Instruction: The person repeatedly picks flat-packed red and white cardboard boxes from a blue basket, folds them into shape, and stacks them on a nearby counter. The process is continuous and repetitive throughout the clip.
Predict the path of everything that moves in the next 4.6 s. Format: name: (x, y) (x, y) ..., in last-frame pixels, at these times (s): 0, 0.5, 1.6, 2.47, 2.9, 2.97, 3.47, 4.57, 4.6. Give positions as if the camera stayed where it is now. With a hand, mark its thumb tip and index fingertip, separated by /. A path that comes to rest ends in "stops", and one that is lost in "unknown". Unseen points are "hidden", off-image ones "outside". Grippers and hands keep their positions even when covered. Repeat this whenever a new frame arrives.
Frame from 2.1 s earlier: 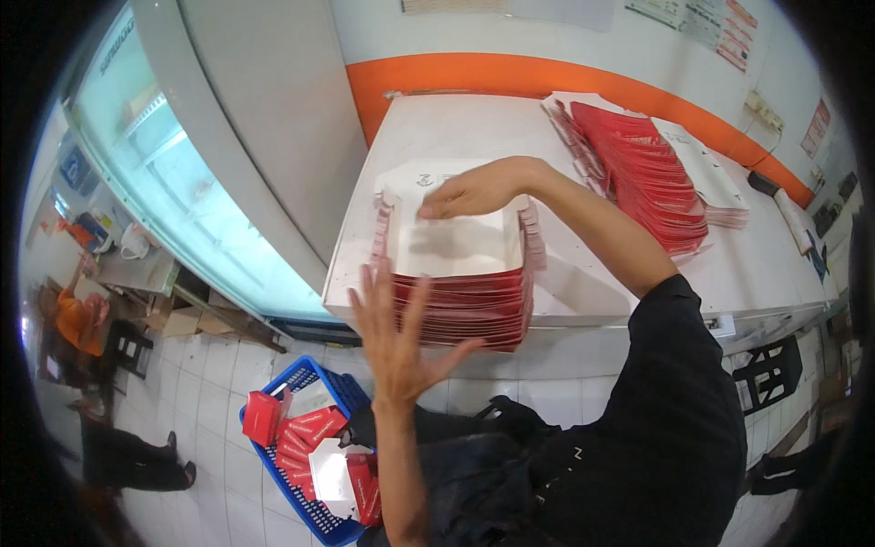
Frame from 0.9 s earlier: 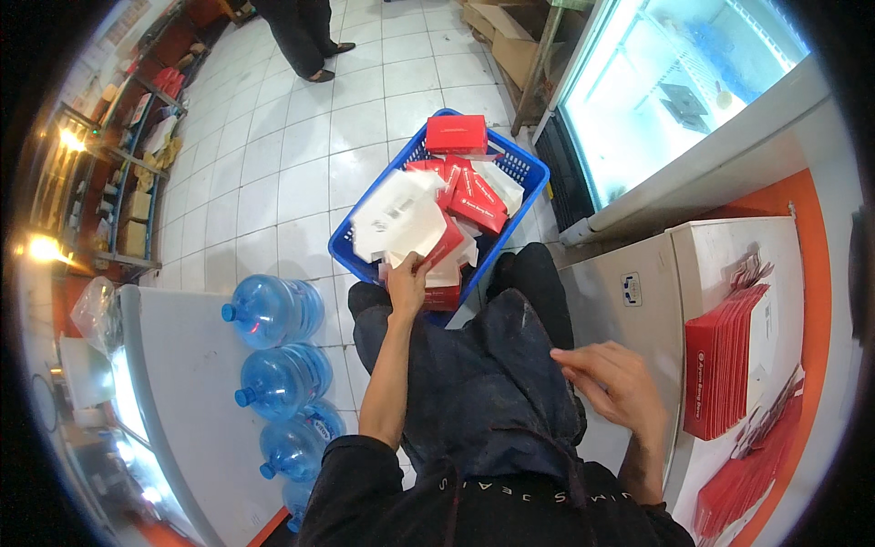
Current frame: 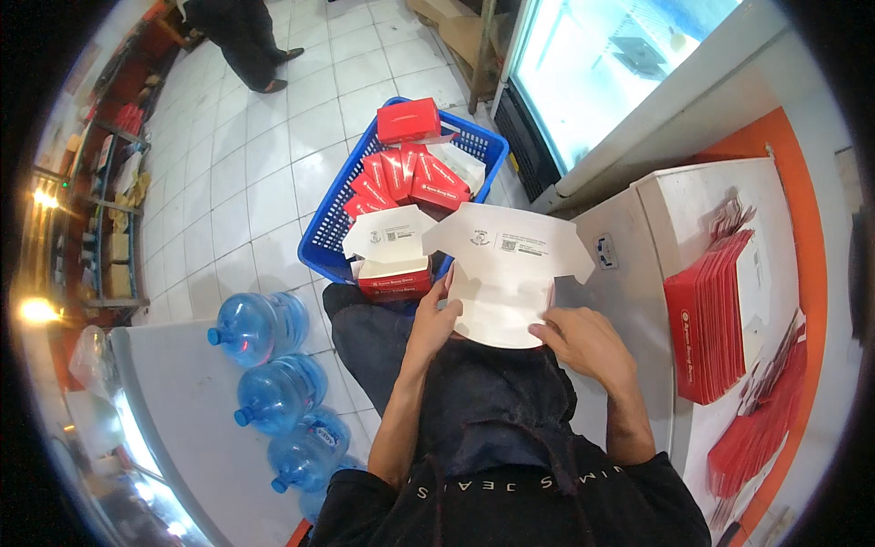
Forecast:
red and white cardboard box: (503, 275) (509, 297) (816, 281) (767, 299) (763, 297) (764, 301) (758, 262) (751, 297) (751, 297)
left hand: (457, 304)/(456, 276) (449, 323)/(460, 290) (773, 261)/(762, 221) (718, 368)/(725, 317) (701, 383)/(732, 317) (685, 390)/(736, 323) (671, 341)/(727, 310) (625, 302)/(647, 265) (592, 281)/(607, 243)
right hand: (535, 331)/(552, 328) (518, 272)/(526, 248) (763, 327)/(767, 316) (733, 267)/(739, 248) (710, 238)/(724, 208) (709, 249)/(727, 219) (716, 285)/(727, 243) (754, 288)/(765, 260) (766, 281)/(779, 255)

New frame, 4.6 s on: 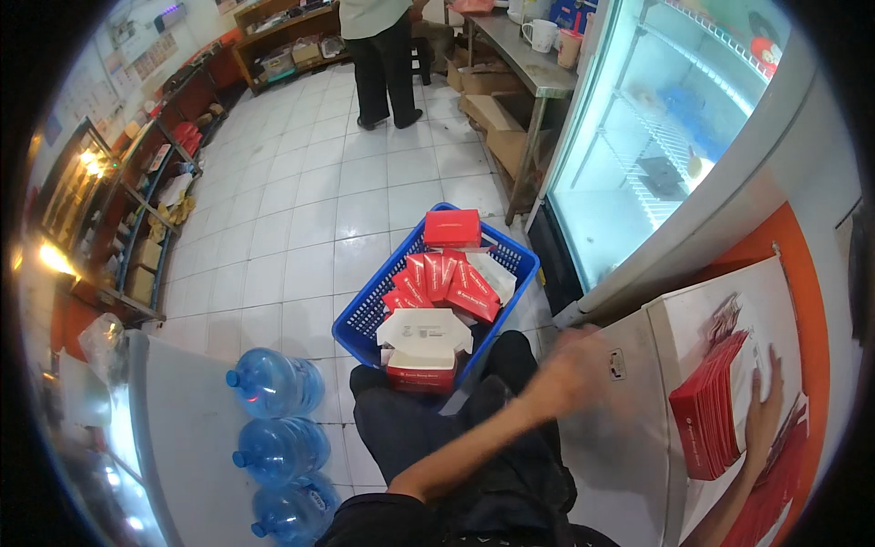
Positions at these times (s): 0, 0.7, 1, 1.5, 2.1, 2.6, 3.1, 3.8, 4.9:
red and white cardboard box: (422, 350) (421, 347) (388, 327) (466, 343) (502, 376) (511, 375) (508, 338) (818, 332) (746, 386)
left hand: (599, 390)/(615, 357) (450, 392)/(444, 388) (428, 349)/(423, 345) (483, 399)/(488, 376) (442, 399)/(436, 352) (443, 405)/(451, 384) (445, 385)/(448, 354) (702, 426)/(736, 364) (669, 452)/(721, 406)
right hand: (758, 374)/(772, 348) (579, 429)/(574, 417) (563, 415)/(564, 394) (518, 369)/(538, 337) (565, 352)/(570, 337) (583, 330)/(582, 333) (498, 427)/(493, 403) (770, 384)/(775, 366) (721, 368)/(740, 339)

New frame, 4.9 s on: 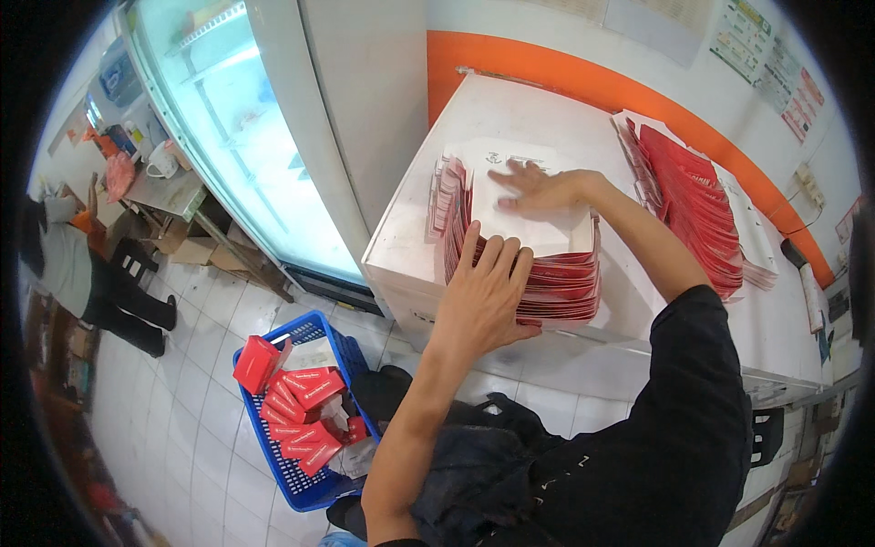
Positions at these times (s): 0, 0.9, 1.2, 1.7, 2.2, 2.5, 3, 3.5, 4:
red and white cardboard box: (529, 208) (526, 204) (518, 206) (518, 218) (509, 219) stops
red and white cardboard box: hidden hidden hidden hidden (301, 442) (301, 442) (318, 447) (273, 473) (368, 426)
left hand: (533, 330)/(523, 252) (532, 325)/(526, 248) (531, 328)/(523, 249) (527, 326)/(521, 249) (371, 390)/(337, 388) (343, 443)/(320, 423) (345, 466)/(342, 466) (313, 463)/(310, 473) (426, 465)/(419, 461)
right hand: (499, 217)/(497, 171) (542, 195)/(533, 165) (465, 211)/(449, 175) (462, 214)/(444, 172) (521, 260)/(496, 220) (453, 397)/(414, 393) (442, 389)/(404, 375) (398, 434)/(381, 400) (441, 395)/(439, 363)

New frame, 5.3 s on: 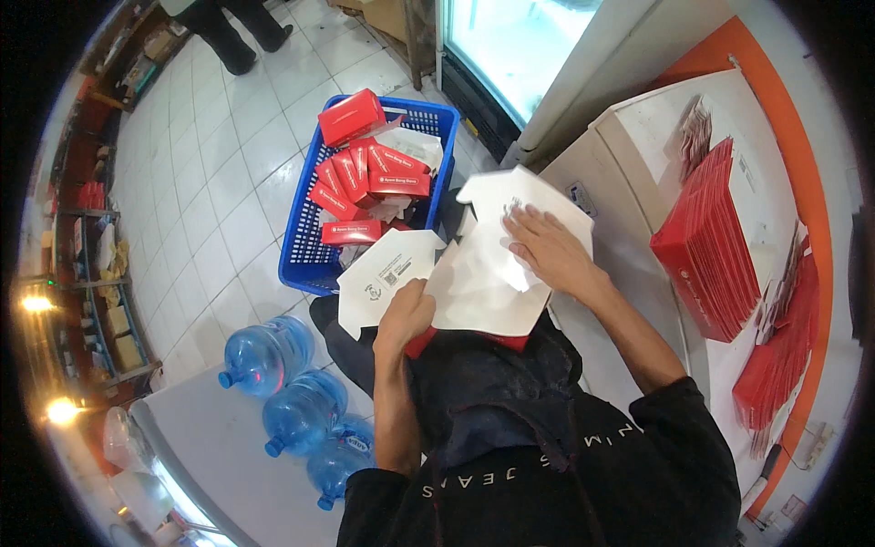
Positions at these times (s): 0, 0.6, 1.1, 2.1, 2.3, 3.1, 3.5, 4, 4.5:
red and white cardboard box: (499, 260) (448, 168) (795, 185) (753, 217) (753, 217) (753, 217) (753, 217) hidden hidden
red and white cardboard box: (392, 284) (398, 322) (548, 257) (481, 237) (475, 275) (472, 277) (452, 160) (770, 198) (741, 192)
left hand: (425, 300)/(427, 292) (355, 266)/(356, 246) (550, 247)/(532, 216) (508, 349)/(550, 342) (503, 372)/(506, 332) (494, 367)/(508, 352) (450, 318)/(453, 302) (616, 312)/(658, 277) (667, 291)/(715, 252)
right hand: (513, 248)/(510, 220) (473, 305)/(455, 275) (764, 248)/(764, 229) (561, 238)/(576, 202) (519, 243)/(525, 221) (497, 331)/(491, 307) (535, 300)/(514, 284) (756, 265)/(759, 249) (731, 215)/(715, 230)

